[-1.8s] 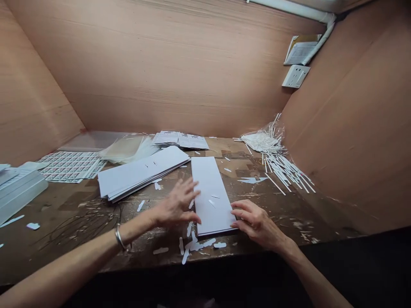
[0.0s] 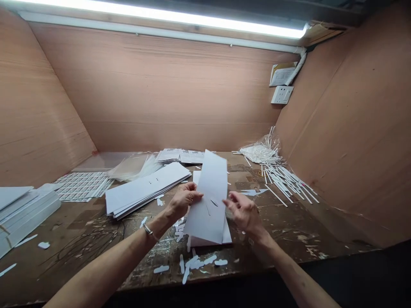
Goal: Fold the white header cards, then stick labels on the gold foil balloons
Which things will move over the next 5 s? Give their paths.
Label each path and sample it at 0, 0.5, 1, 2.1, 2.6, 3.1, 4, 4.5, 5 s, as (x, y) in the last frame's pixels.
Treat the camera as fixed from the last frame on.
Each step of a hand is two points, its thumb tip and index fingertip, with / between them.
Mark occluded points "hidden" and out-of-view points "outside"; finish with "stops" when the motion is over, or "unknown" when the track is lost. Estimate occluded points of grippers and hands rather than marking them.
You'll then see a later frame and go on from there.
white header cards: (209, 198) (220, 200) (193, 248) (193, 250) (199, 246) (218, 236) (214, 218) (210, 210) (213, 212)
left hand: (205, 196)/(197, 195) (211, 195)/(214, 203) (198, 213)/(198, 210) (198, 214)/(189, 219) (202, 203)/(200, 210) (205, 212)/(211, 211) (207, 206)/(211, 213) (201, 193)/(207, 194) (204, 197)/(210, 199)
right hand: (225, 201)/(225, 198) (230, 182)/(230, 178) (218, 237)/(203, 226) (198, 201)/(196, 203) (208, 196)/(213, 207) (213, 198)/(217, 211) (212, 209)/(210, 204) (214, 212)/(211, 201) (213, 214)/(211, 206)

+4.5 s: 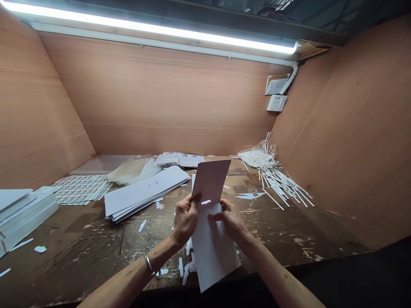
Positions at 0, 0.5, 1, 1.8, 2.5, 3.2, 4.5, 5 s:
white header cards: (209, 212) (212, 214) (211, 214) (141, 182) (148, 184) stops
white header cards: (193, 183) (193, 183) (193, 183) (193, 183) (193, 183) (193, 183) (225, 178) (213, 210)
left hand: (201, 195)/(206, 197) (204, 200)/(210, 202) (205, 199)/(211, 201) (158, 169)/(154, 166) (160, 183)/(159, 176) (189, 213)/(191, 193) (190, 181)/(206, 202) (210, 207)/(216, 206)
right hand: (213, 215)/(210, 204) (212, 217)/(211, 210) (209, 211)/(210, 210) (157, 165)/(160, 169) (181, 179)/(184, 175) (218, 208)/(217, 206) (259, 198)/(247, 190) (235, 212)/(230, 199)

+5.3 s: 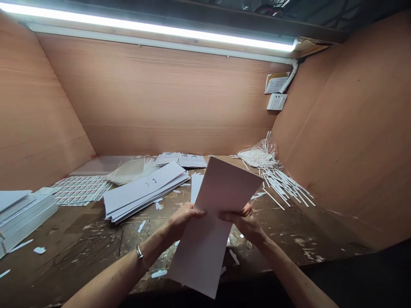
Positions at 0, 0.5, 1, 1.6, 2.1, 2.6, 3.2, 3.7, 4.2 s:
white header cards: (213, 218) (194, 254) (197, 256) (197, 250) (214, 239) (206, 216) (213, 218) (209, 215) (213, 224)
left hand: (207, 216)/(214, 216) (193, 207)/(201, 219) (206, 221)/(209, 221) (203, 211)/(201, 218) (197, 203)/(204, 201) (201, 201)/(206, 205) (208, 207)/(207, 220) (204, 202)/(209, 207) (209, 210)/(213, 220)
right hand: (220, 216)/(217, 210) (218, 239)/(207, 228) (219, 208)/(212, 207) (208, 207)/(211, 218) (220, 207)/(217, 209) unknown

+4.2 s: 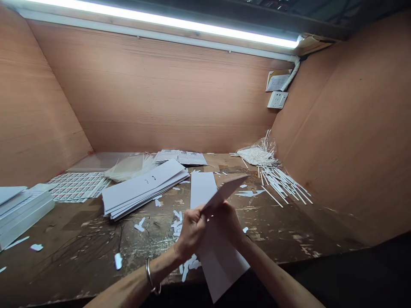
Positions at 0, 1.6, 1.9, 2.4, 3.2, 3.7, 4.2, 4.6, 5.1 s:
white header cards: (215, 221) (147, 184) stops
white header cards: (203, 190) (203, 190) (203, 190) (203, 190) (203, 190) (207, 203) (205, 197) (217, 212) (186, 249)
left hand: (210, 207)/(214, 217) (154, 172)/(152, 174) (154, 176)/(153, 177) (156, 179)/(155, 178) (205, 255)/(204, 228) (205, 239)/(195, 234) (203, 184)/(204, 192) (212, 210)/(218, 208) (197, 210)/(199, 211)

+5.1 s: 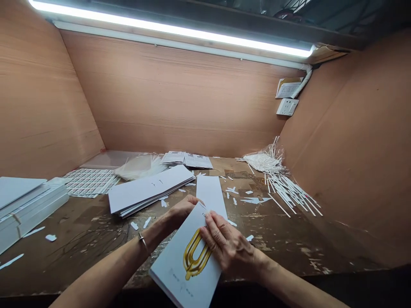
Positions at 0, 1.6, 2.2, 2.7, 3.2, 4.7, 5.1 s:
white header cards: (191, 252) (229, 245) (239, 255) (230, 245) (221, 220) (229, 232) (225, 221)
left hand: (203, 213)/(205, 215) (206, 213)/(213, 206) (215, 244)/(226, 227) (213, 223)/(216, 231) (211, 210)/(214, 213) (220, 225)/(223, 233) (219, 213)/(224, 213)
right hand: (214, 247)/(202, 230) (209, 209)/(212, 216) unknown

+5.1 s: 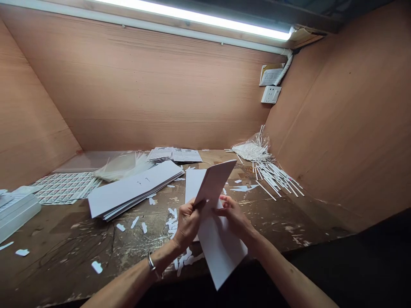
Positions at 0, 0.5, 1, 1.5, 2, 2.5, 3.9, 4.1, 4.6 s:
white header cards: (214, 211) (215, 217) (212, 205) (205, 210) (159, 183) (144, 186) (137, 184) stops
white header cards: (193, 186) (193, 186) (193, 186) (193, 186) (193, 186) (193, 186) (197, 187) (192, 201) (204, 212)
left hand: (206, 205)/(212, 204) (207, 206)/(216, 205) (206, 196)/(213, 197) (204, 197)/(207, 200) (170, 163)/(163, 164) (155, 175)/(149, 176) (183, 184)/(186, 190) (195, 189)/(196, 193) (198, 209)/(204, 208)
right hand: (215, 210)/(213, 202) (213, 211)/(211, 212) (214, 207)/(217, 202) (207, 210)/(207, 202) (174, 179)/(179, 184) (174, 191)/(174, 186) (218, 211)/(204, 207) (205, 244)/(194, 232) (219, 196)/(215, 188)

